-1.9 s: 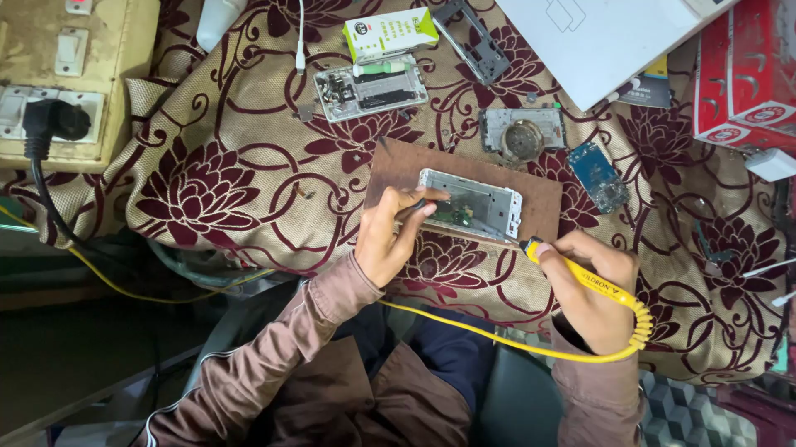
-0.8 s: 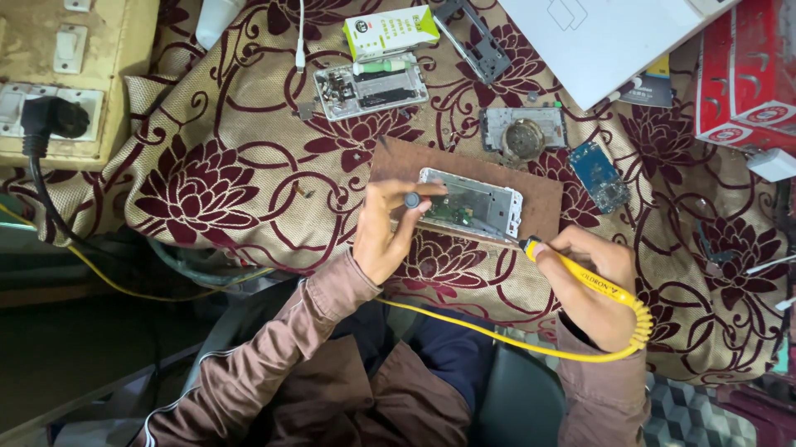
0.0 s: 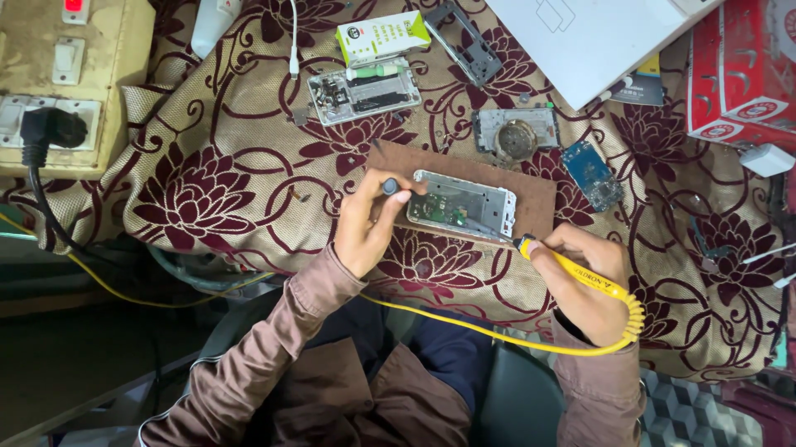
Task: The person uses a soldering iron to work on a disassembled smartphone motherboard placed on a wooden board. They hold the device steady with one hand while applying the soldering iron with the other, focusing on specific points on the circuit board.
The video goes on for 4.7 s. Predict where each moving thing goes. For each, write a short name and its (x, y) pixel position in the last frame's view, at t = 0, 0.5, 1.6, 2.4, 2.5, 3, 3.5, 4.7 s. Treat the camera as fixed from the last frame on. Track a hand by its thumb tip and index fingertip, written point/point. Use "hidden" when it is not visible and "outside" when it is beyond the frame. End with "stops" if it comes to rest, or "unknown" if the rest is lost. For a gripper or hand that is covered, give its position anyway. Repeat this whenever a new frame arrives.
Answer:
right hand: (532, 248)/(544, 266) (533, 247)/(544, 266) (531, 254)/(543, 272) (551, 240)/(550, 252) (548, 245)/(548, 257) (534, 249)/(535, 263) (537, 246)/(541, 271) (529, 252)/(539, 272)

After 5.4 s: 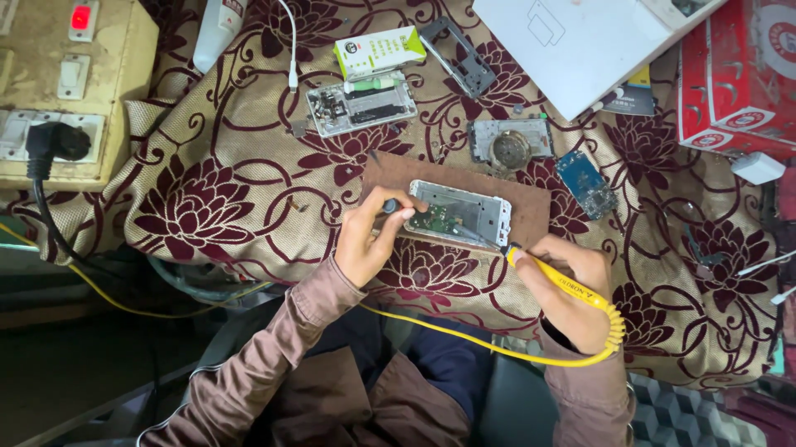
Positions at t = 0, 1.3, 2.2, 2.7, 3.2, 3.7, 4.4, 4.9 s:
right hand: (517, 258)/(528, 275) (527, 266)/(529, 247) (526, 262)/(528, 269) (524, 263)/(527, 268) (525, 263)/(527, 270) (518, 269)/(523, 272) (521, 273)/(523, 264) (528, 256)/(533, 274)

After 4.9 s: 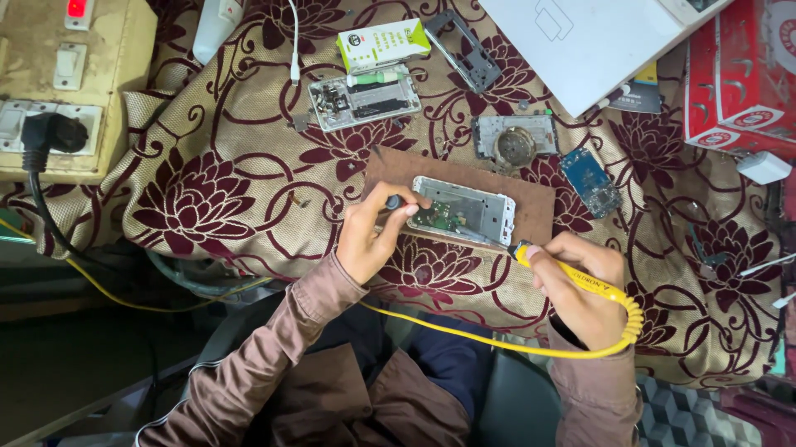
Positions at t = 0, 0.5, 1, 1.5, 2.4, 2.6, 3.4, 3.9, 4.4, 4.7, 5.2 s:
small screwdriver with gray cap: (393, 204) (393, 203) (394, 205) (393, 203) (399, 208) (408, 211) stops
left hand: (412, 204)/(413, 197) (412, 204)/(413, 197) (412, 206)/(413, 200) (411, 205)/(412, 199) (416, 209)/(421, 198) (425, 225)/(422, 201) stops
right hand: (533, 254)/(537, 273) (524, 273)/(523, 256) (535, 249)/(540, 274) (524, 268)/(527, 259) (525, 269)/(527, 260) (523, 271)/(526, 264) (526, 260)/(534, 276) (524, 259)/(529, 270) (522, 265)/(527, 265) (536, 249)/(541, 277) (547, 249)/(543, 263)

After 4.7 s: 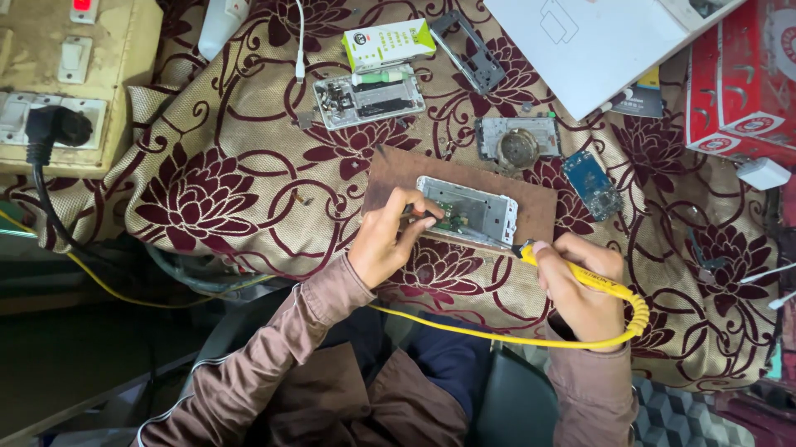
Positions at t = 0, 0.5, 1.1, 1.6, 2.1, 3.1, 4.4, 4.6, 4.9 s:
right hand: (540, 248)/(545, 276) (550, 248)/(547, 262) (543, 248)/(542, 273) (536, 252)/(539, 268) (533, 258)/(538, 265) (537, 252)/(544, 274) (532, 259)/(537, 270) (529, 264)/(532, 265) (529, 271)/(530, 259)

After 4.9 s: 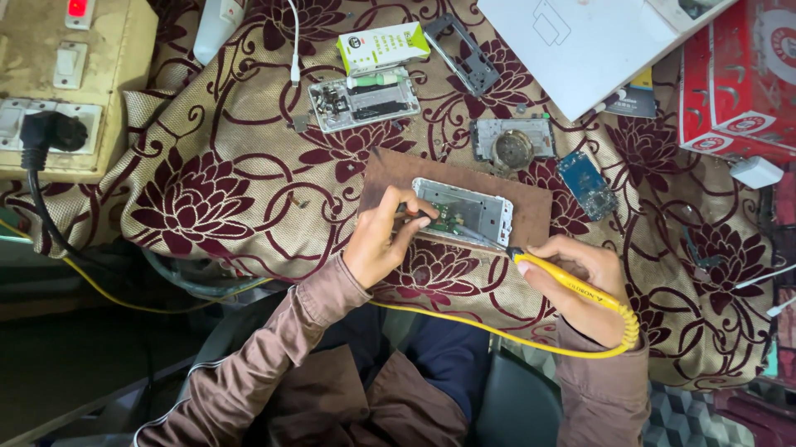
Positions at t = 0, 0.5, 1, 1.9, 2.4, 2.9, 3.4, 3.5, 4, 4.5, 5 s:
yellow soldering iron: (553, 272) (561, 265) (554, 270) (575, 268) (562, 270) (566, 275) (578, 271) (584, 269) (562, 269) stops
right hand: (526, 272)/(527, 260) (535, 249)/(547, 279) (526, 262)/(529, 266) (544, 260)/(544, 255) (533, 265)/(535, 262) (535, 271)/(534, 264) (550, 262)/(551, 255) (560, 258)/(561, 249) (536, 261)/(540, 256) stops

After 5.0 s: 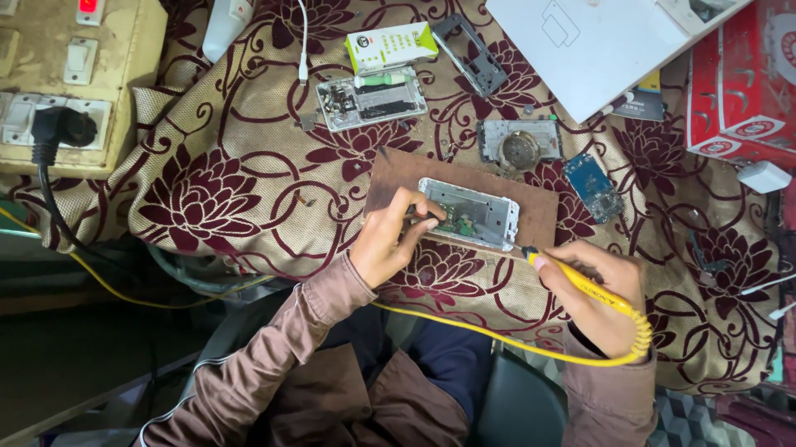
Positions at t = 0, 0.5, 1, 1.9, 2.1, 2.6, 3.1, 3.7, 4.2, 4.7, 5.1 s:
right hand: (543, 265)/(544, 264) (545, 264)/(544, 260) (542, 263)/(543, 265) (536, 267)/(538, 260) (540, 258)/(551, 278) (545, 254)/(550, 277) (544, 255)/(545, 272) (541, 260)/(544, 276) (539, 253)/(544, 280) stops

